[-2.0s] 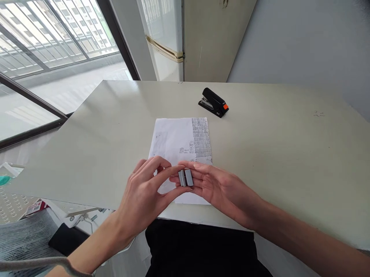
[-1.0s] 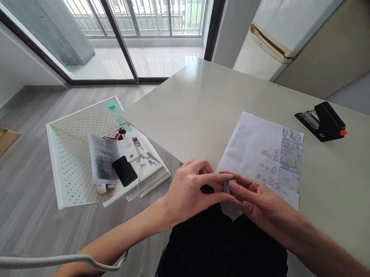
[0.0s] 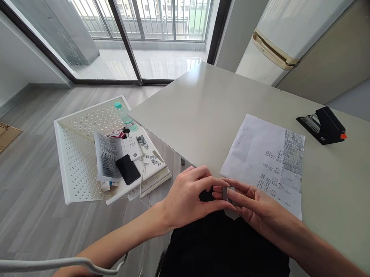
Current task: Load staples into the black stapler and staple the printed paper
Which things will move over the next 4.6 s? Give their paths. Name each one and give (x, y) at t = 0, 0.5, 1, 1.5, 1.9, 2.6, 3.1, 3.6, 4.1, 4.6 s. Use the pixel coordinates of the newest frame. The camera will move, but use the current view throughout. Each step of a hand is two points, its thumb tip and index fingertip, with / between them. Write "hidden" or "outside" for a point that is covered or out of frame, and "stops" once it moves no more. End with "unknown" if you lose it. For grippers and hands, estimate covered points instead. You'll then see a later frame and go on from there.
black stapler: (323, 125) (323, 125) (323, 125) (323, 125) (323, 125) (326, 114) outside outside stops
staple strip: (225, 193) (255, 193) hidden hidden hidden hidden hidden (300, 105) (304, 107) (330, 107)
left hand: (235, 209)/(228, 187) (281, 219)/(262, 183) (296, 147)/(291, 145) (280, 149)/(294, 127) (283, 151)/(298, 132) (280, 146)/(297, 131) (301, 111)/(297, 109) (311, 105)/(294, 105) (314, 108)/(296, 109) (336, 110)/(321, 110)
right hand: (227, 188)/(216, 182) (260, 186)/(242, 180) outside outside (295, 109)/(299, 110) (336, 117)/(333, 121) outside outside stops

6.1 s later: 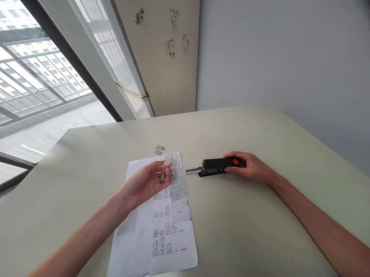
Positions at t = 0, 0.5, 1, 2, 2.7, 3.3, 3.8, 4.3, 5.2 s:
black stapler: (222, 165) (222, 165) (221, 166) (221, 166) (222, 166) (222, 165) (222, 166) (221, 167) (218, 176)
staple strip: (162, 177) (167, 172) (169, 187) hidden (188, 169) (191, 171) (197, 174) hidden hidden
left hand: (167, 165)/(172, 165) (171, 175)/(174, 164) (173, 188)/(180, 180) (167, 180)/(170, 180) (190, 171)/(190, 169) (195, 172)/(193, 171) (193, 178)/(192, 177) (208, 169)/(197, 168) unknown
right hand: (225, 169)/(223, 164) (224, 169)/(222, 164) (224, 169)/(222, 164) (223, 169)/(221, 164) (224, 169)/(221, 164) (224, 168)/(221, 164) (224, 168)/(220, 163) (223, 169)/(220, 164) (220, 183)/(221, 176)

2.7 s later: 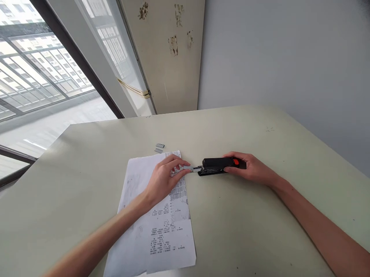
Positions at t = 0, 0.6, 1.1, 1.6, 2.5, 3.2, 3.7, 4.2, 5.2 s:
black stapler: (222, 165) (222, 164) (222, 166) (222, 166) (218, 176) (212, 199) (195, 203) (188, 209) (188, 212)
printed paper: (152, 210) (152, 210) (152, 210) (152, 210) hidden (154, 224) (147, 231) (137, 225) (137, 225)
staple strip: (187, 168) (190, 169) (197, 173) hidden hidden hidden hidden hidden hidden
left hand: (189, 169)/(189, 168) (195, 170)/(192, 169) (193, 176)/(191, 176) (208, 168)/(197, 167) unknown
right hand: (224, 168)/(222, 163) (224, 168)/(221, 163) (224, 167)/(220, 163) (223, 168)/(220, 164) (220, 182)/(220, 175) (218, 193)/(213, 182) (176, 178)/(180, 168) (171, 185)/(175, 171) (174, 190)/(176, 177)

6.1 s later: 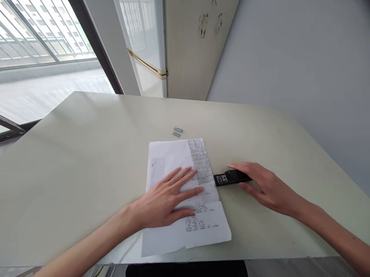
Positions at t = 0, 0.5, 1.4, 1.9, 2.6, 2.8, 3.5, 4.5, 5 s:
black stapler: (234, 177) (234, 161) (231, 155) (236, 154) (234, 159) (234, 158) (207, 128) (187, 118) (187, 118)
staple strip: hidden hidden (210, 157) (211, 147) hidden hidden hidden (213, 145) (275, 138)
left hand: (195, 214)/(208, 190) (172, 191)/(182, 166) (215, 159)/(216, 147) (190, 137)/(196, 144) (183, 149)/(188, 144) (192, 161)/(195, 142) (174, 145)/(177, 147) (183, 151)/(193, 151) (162, 154)/(163, 136)
right hand: (239, 183)/(228, 167) (240, 165)/(234, 155) (250, 149)/(235, 149) (250, 158)/(249, 149) (253, 169)/(253, 162) (249, 168)/(250, 161) (207, 133)/(212, 129) (213, 149)/(212, 149) (278, 136)/(276, 138)

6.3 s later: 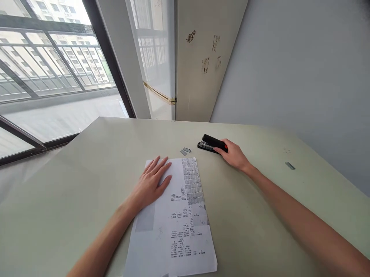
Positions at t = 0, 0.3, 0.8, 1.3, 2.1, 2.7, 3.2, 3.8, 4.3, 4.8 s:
black stapler: (213, 144) (235, 170) (238, 178) (237, 178) (241, 179) stops
staple strip: (183, 152) (183, 152) (183, 152) (183, 152) hidden hidden (206, 174) (208, 177) (209, 179) (210, 180)
left hand: (173, 178)/(174, 164) (174, 178)/(175, 162) (195, 174)/(197, 160) (226, 184)/(225, 176) (189, 151)/(188, 151) (203, 161)/(205, 160) (210, 173)/(212, 172) (210, 176)/(217, 172) (212, 179)/(213, 175) (211, 181)/(211, 177)
right hand: (214, 147)/(218, 148) (238, 173)/(236, 170) (258, 168)/(243, 172) (253, 171)/(242, 171) (245, 182)/(242, 177) stops

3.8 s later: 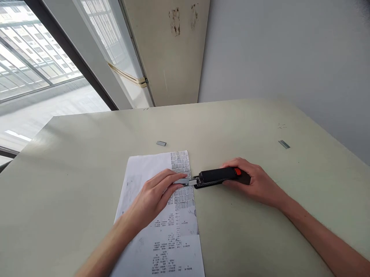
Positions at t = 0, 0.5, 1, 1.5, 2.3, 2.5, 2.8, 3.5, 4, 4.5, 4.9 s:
black stapler: (222, 177) (222, 177) (223, 177) (220, 189) (220, 194) (221, 197) (222, 200) (223, 201) (226, 205) (226, 206) (219, 212)
printed paper: (158, 215) (158, 215) (158, 215) (158, 215) (158, 215) (158, 215) (151, 235) (145, 218) (168, 229) (161, 234) (159, 240)
staple strip: (182, 181) (184, 183) (186, 183) (195, 201) hidden hidden hidden hidden hidden hidden hidden
left hand: (178, 186)/(188, 177) (184, 187)/(184, 181) (183, 190)/(184, 182) (192, 203)/(190, 204) (184, 214)/(184, 198) outside/(160, 230) outside outside outside (196, 267)/(205, 233) (197, 261)/(205, 230)
right hand: (225, 180)/(222, 173) (225, 180)/(222, 173) (225, 181)/(222, 173) (224, 191)/(219, 184) (225, 198)/(221, 190) (225, 200)/(220, 190) (226, 204)/(222, 194) (228, 209)/(223, 197) (227, 209)/(223, 198) (227, 214)/(223, 199) (218, 201)/(212, 187)

